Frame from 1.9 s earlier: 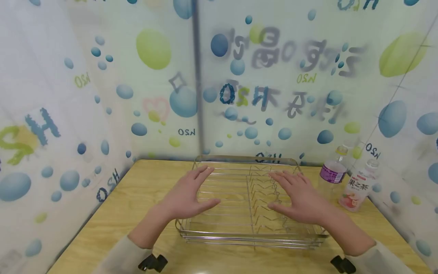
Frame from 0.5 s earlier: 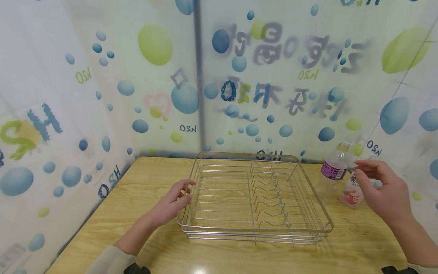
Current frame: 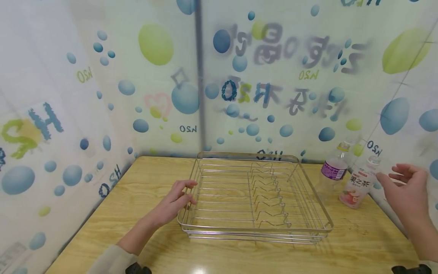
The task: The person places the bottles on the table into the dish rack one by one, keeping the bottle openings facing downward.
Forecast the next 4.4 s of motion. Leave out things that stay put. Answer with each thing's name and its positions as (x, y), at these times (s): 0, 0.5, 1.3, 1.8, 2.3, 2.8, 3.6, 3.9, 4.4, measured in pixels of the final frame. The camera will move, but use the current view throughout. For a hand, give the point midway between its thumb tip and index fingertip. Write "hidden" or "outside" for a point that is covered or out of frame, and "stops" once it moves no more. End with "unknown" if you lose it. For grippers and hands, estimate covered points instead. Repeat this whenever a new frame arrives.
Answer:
pink and white peach tea bottle: (359, 183) (359, 183) (363, 184) (370, 179) (370, 176) (351, 172) (311, 166) (304, 166) (278, 175)
right hand: (387, 169) (371, 177) (366, 180) (374, 174) (366, 170) (347, 167) (307, 163) (299, 163) (276, 172)

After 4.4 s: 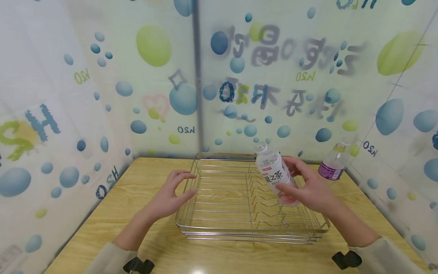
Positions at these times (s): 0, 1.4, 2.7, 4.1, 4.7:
pink and white peach tea bottle: (275, 176) (253, 190) (253, 178) (244, 172) (247, 171)
left hand: (193, 184) (240, 192) (237, 188) (238, 181) (221, 178)
right hand: (274, 172) (254, 191) (262, 167) (244, 166) (247, 165)

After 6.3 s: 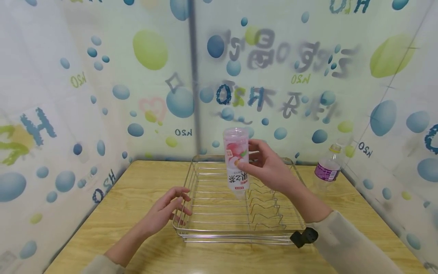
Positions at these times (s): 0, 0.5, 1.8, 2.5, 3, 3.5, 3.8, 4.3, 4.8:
pink and white peach tea bottle: (237, 161) (222, 144) (204, 153) (202, 162) (201, 166) stops
right hand: (236, 153) (220, 137) (204, 145) (202, 154) (201, 157) (204, 157) (203, 160) (203, 161) (206, 155)

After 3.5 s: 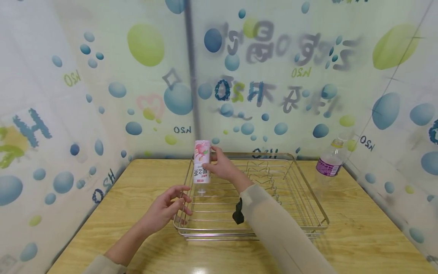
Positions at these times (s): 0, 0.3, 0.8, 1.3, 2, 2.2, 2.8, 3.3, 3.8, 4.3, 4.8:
right hand: (203, 155) (203, 157) (202, 159) (205, 152) (224, 126) (244, 126) (310, 135) (349, 142) (336, 158) (330, 160) (326, 157)

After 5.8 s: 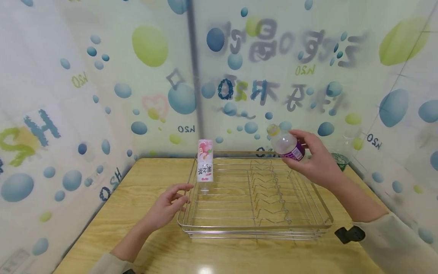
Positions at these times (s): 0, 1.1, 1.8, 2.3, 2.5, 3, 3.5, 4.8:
clear bottle with purple label: (294, 151) (264, 176) (253, 175) (251, 175) (249, 176) (251, 169) (243, 168) (246, 161)
left hand: (187, 192) (232, 177) (214, 179) (214, 184) (224, 181) (233, 183) (234, 184) (200, 174)
right hand: (282, 147) (246, 177) (267, 171) (274, 170) (272, 169) (263, 152) (248, 146) (243, 157)

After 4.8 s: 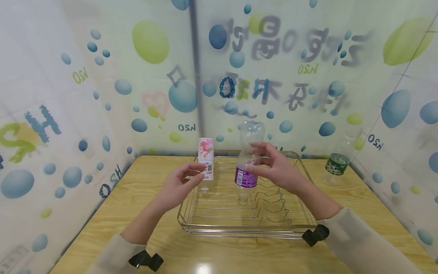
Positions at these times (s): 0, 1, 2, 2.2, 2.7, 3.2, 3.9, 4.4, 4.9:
clear bottle with purple label: (248, 161) (246, 140) (228, 136) (228, 143) (223, 156) (223, 158) stops
left hand: (201, 173) (189, 189) stops
right hand: (245, 156) (243, 135) (226, 131) (225, 137) (220, 148) (220, 151) (221, 154) (222, 155) (224, 148)

